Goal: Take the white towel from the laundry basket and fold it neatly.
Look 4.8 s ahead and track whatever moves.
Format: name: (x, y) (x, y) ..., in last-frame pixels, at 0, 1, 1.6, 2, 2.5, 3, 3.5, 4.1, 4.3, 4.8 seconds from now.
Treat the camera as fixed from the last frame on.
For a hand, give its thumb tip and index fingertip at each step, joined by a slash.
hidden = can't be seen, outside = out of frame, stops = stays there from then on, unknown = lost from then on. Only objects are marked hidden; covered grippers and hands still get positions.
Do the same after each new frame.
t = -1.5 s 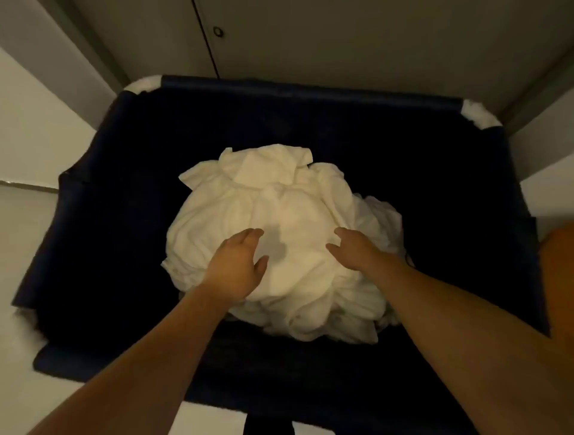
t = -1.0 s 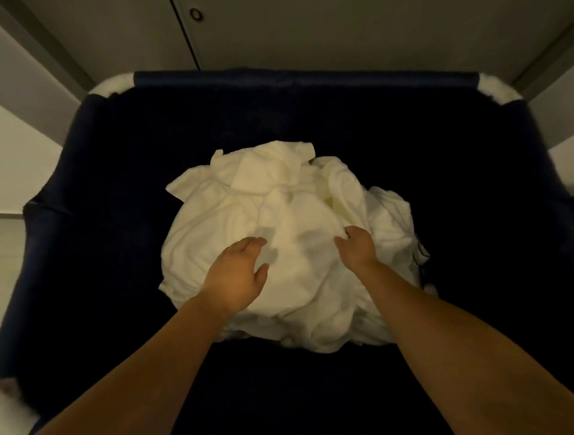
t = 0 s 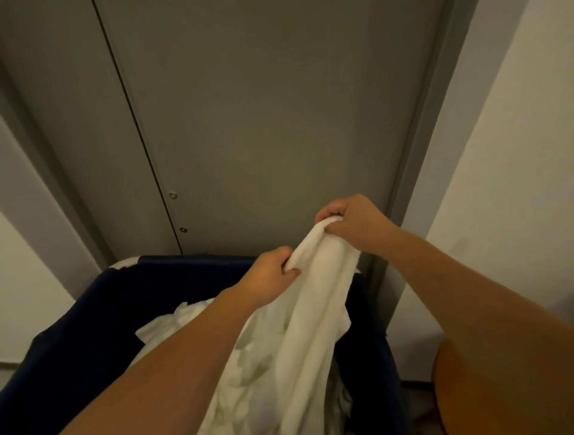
white towel: (300, 332) (249, 336) (266, 348) (295, 308) (287, 335) (330, 359) outside outside outside outside
left hand: (299, 268)/(292, 268) (121, 196)/(110, 210) (236, 188)/(236, 191) (200, 225)/(195, 233) (211, 203)/(207, 203) (380, 239)/(357, 213) outside unknown
right hand: (329, 227)/(316, 226) (326, 181)/(336, 194) (252, 204)/(253, 212) (307, 168)/(309, 178) (319, 187)/(339, 208) (353, 141)/(390, 170) outside outside outside outside

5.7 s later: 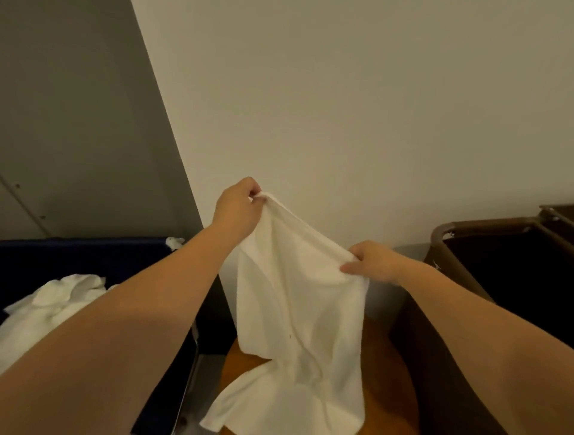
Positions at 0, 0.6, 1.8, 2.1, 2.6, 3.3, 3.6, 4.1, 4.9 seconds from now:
white towel: (300, 327) (292, 365) (285, 365) (282, 359) (289, 353) (269, 362) (269, 364) (272, 353) (288, 298)
left hand: (261, 191)/(260, 194) (312, 286)/(303, 282) (308, 304)/(305, 295) (277, 266)/(285, 267) (280, 289)/(277, 272) (300, 307)/(295, 308) (293, 285)/(287, 292) (296, 259)/(301, 263) (300, 172)/(304, 174)
right hand: (339, 266)/(344, 270) (303, 266)/(309, 275) (303, 283)/(310, 294) (325, 316)/(332, 321) (317, 294)/(320, 301) (313, 278)/(316, 275) (297, 316)/(298, 303) (317, 276)/(309, 275) (308, 184)/(312, 181)

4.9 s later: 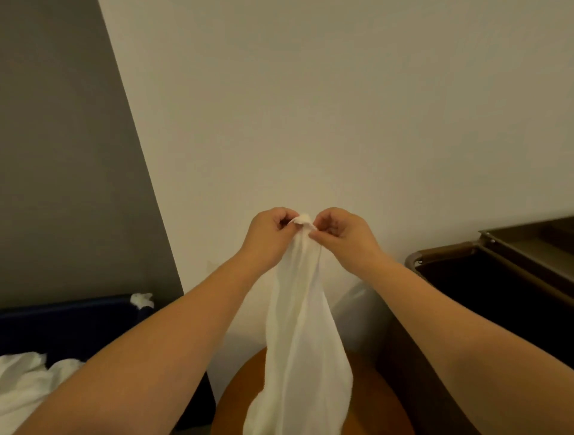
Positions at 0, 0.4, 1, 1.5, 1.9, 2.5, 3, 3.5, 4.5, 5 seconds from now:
white towel: (303, 345) (287, 278) (293, 304) (290, 326) (287, 329) (260, 312) (252, 302) (262, 302) (255, 333) (233, 335)
left hand: (299, 220)/(303, 221) (298, 127)/(301, 128) (287, 176)/(292, 176) (283, 211)/(292, 203) (278, 213)/(280, 216) (248, 165)/(246, 163) (223, 141)/(221, 137) (181, 140)/(179, 140) (146, 207)/(151, 198) (133, 213)/(135, 212)
right hand: (309, 231)/(314, 228) (314, 153)/(317, 139) (300, 195)/(291, 195) (299, 204)/(296, 219) (292, 213)/(291, 227) (264, 264)/(263, 264) (277, 290)/(291, 290) (317, 278)/(322, 281) (319, 279)/(332, 280) (298, 268)/(300, 268)

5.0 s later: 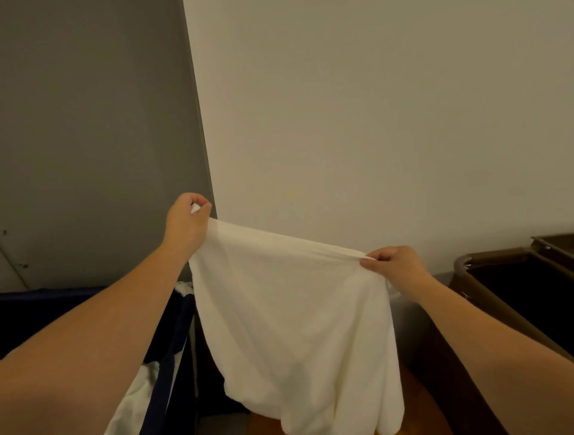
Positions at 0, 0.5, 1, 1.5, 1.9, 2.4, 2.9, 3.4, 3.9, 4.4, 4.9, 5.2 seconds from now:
white towel: (300, 323) (327, 340) (350, 344) (329, 325) (328, 314) (330, 303) (314, 284) (309, 280) (310, 277) (308, 274) (295, 281) (286, 289)
left hand: (209, 203)/(209, 202) (338, 266)/(322, 237) (340, 259)/(341, 262) (322, 217)/(326, 219) (294, 198)/(298, 202) (277, 193)/(280, 201) (286, 170)/(289, 174) (276, 166)/(276, 169) (273, 166)/(276, 170) (260, 159)/(262, 166) (248, 169)/(250, 175) (241, 179)/(244, 184)
right hand: (361, 263)/(362, 263) (341, 252)/(342, 252) (355, 255)/(355, 255) (350, 285)/(350, 282) (361, 289)/(359, 283) (391, 283)/(400, 288) (385, 302)/(389, 301) (382, 289)/(399, 299) (389, 293)/(400, 298) (397, 282)/(392, 283) (386, 284)/(406, 296) (375, 293)/(389, 297)

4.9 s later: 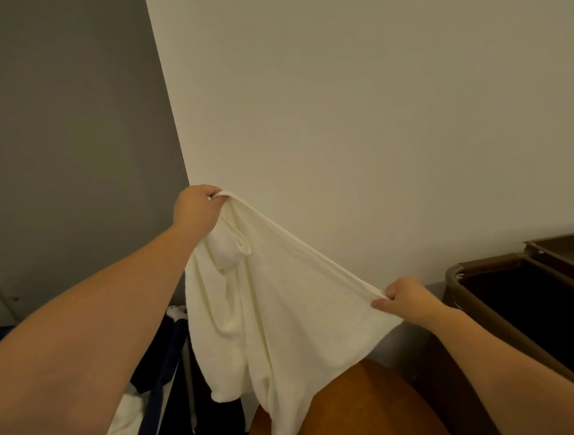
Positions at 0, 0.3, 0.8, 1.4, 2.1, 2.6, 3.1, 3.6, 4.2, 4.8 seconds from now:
white towel: (276, 305) (269, 314) (263, 323) (318, 360) (321, 394) (333, 412) (323, 389) (329, 351) (371, 327) (316, 277)
left hand: (223, 193)/(226, 199) (217, 203)/(222, 207) (213, 215)/(217, 218) (239, 292)/(222, 304) (316, 333)/(305, 326) (332, 338)/(320, 337) (317, 333)/(314, 326) (300, 338)/(297, 324) (267, 276)/(268, 274) (212, 182)/(215, 183)
right hand: (372, 302)/(393, 314) (361, 312)/(375, 316) (370, 308)/(369, 307) (408, 307)/(414, 314) (334, 324)/(333, 319) (334, 353)/(329, 335) (356, 314)/(342, 308) (364, 246)/(351, 241) (425, 213)/(405, 203) (426, 179)/(407, 175)

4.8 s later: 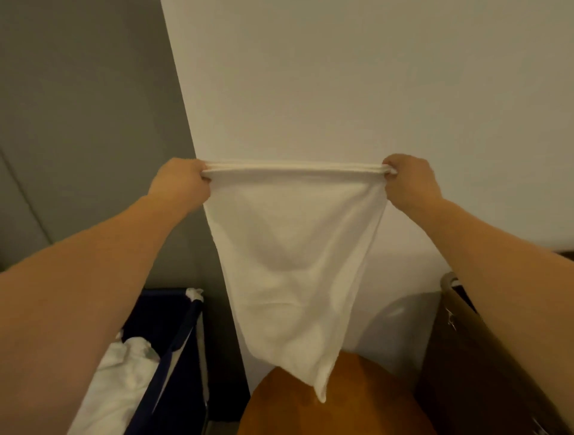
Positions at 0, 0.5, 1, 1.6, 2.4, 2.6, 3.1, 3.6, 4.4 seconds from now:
white towel: (291, 265) (304, 312) (308, 344) (307, 368) (311, 387) (312, 406) (312, 427) (308, 422) (308, 422)
left hand: (200, 176)/(205, 177) (198, 208)/(201, 203) (190, 238)/(186, 231) (192, 236)/(187, 228) (257, 312)/(250, 305) (257, 342)/(252, 336) outside outside (255, 427)/(250, 416)
right hand: (397, 179)/(380, 175) (385, 200)/(379, 185) (420, 230)/(408, 214) (417, 247)/(408, 225) (365, 313)/(360, 311) (370, 340)/(365, 341) outside outside (302, 402)/(304, 395)

